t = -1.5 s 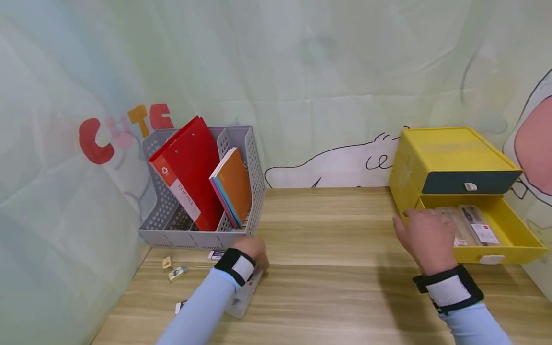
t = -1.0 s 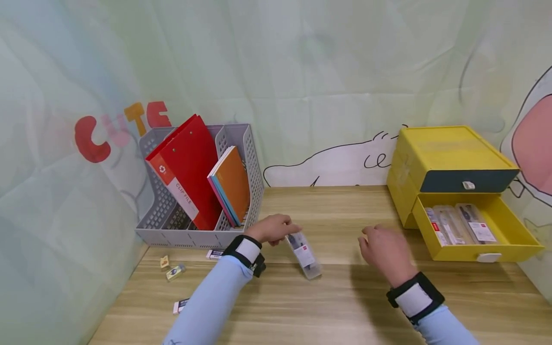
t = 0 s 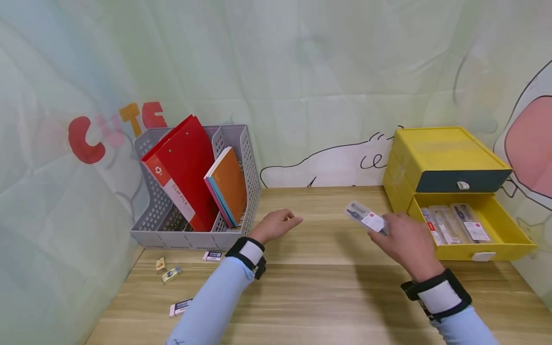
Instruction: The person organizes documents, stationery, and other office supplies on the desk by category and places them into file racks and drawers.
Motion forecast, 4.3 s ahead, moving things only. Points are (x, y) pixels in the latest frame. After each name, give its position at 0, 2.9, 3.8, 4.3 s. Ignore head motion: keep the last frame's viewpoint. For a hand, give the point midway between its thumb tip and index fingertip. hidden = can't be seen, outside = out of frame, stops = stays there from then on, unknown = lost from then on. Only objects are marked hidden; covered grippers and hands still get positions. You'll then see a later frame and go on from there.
clear plastic compass case: (368, 219) (486, 221) hidden hidden
yellow middle drawer: (474, 235) (475, 235) (452, 207) (451, 203)
left hand: (288, 219) (284, 228) stops
right hand: (364, 227) (492, 253) (443, 219) (432, 226)

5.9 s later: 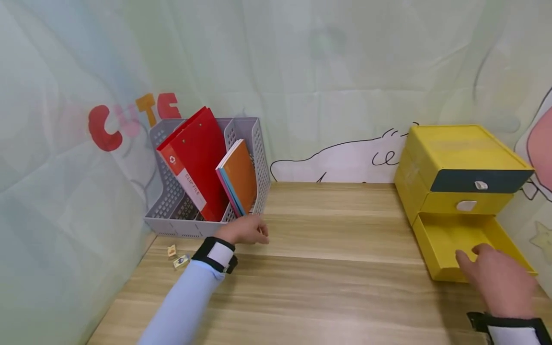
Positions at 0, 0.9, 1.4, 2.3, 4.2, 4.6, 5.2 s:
white eraser with dark sleeve: hidden (269, 252) (336, 250) (444, 231) hidden hidden (441, 246)
white eraser with dark sleeve: (190, 293) (190, 293) (190, 293) (190, 293) hidden hidden (327, 246)
left hand: (258, 239) (254, 254) (319, 249) (299, 243) (196, 285) unknown
right hand: (455, 259) (359, 249) (329, 253) (434, 242) (430, 246) (431, 244) (356, 226)

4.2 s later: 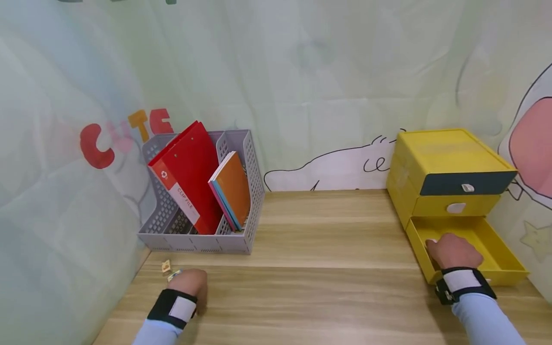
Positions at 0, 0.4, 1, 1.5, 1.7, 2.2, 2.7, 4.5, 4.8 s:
white eraser with dark sleeve: hidden hidden (321, 254) (344, 249) (387, 232) (449, 238) (442, 246) hidden (444, 249)
pale yellow and blue eraser: (174, 275) (174, 275) (174, 275) (174, 275) (174, 275) (174, 275) (174, 275) hidden (250, 269)
right hand: (423, 249) (424, 248) (349, 232) (336, 249) (377, 236) (437, 251) (432, 257) (401, 234) (373, 230)

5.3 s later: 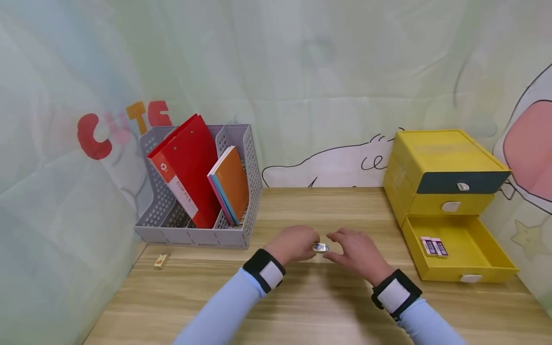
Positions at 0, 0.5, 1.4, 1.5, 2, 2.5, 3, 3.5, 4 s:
pale yellow and blue eraser: (321, 247) (339, 249) (448, 244) stops
small tan eraser: (160, 261) (160, 261) (160, 261) (160, 261) (160, 261) hidden hidden hidden (316, 250)
left hand: (302, 250) (309, 247) (263, 258) (260, 258) (195, 251) (164, 255) (172, 255) (226, 251) (304, 246)
right hand: (316, 245) (332, 248) (440, 251) (440, 251) (440, 249) (424, 238) (401, 228) (378, 225) (322, 243)

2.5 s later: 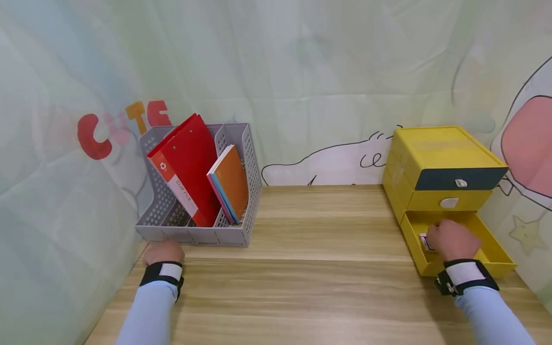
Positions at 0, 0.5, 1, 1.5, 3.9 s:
small tan eraser: hidden hidden hidden (315, 247) (452, 236)
left hand: (165, 254) (173, 254) (226, 250) (303, 244) (278, 238)
right hand: (422, 235) (400, 225) (377, 223) (321, 240) (449, 265)

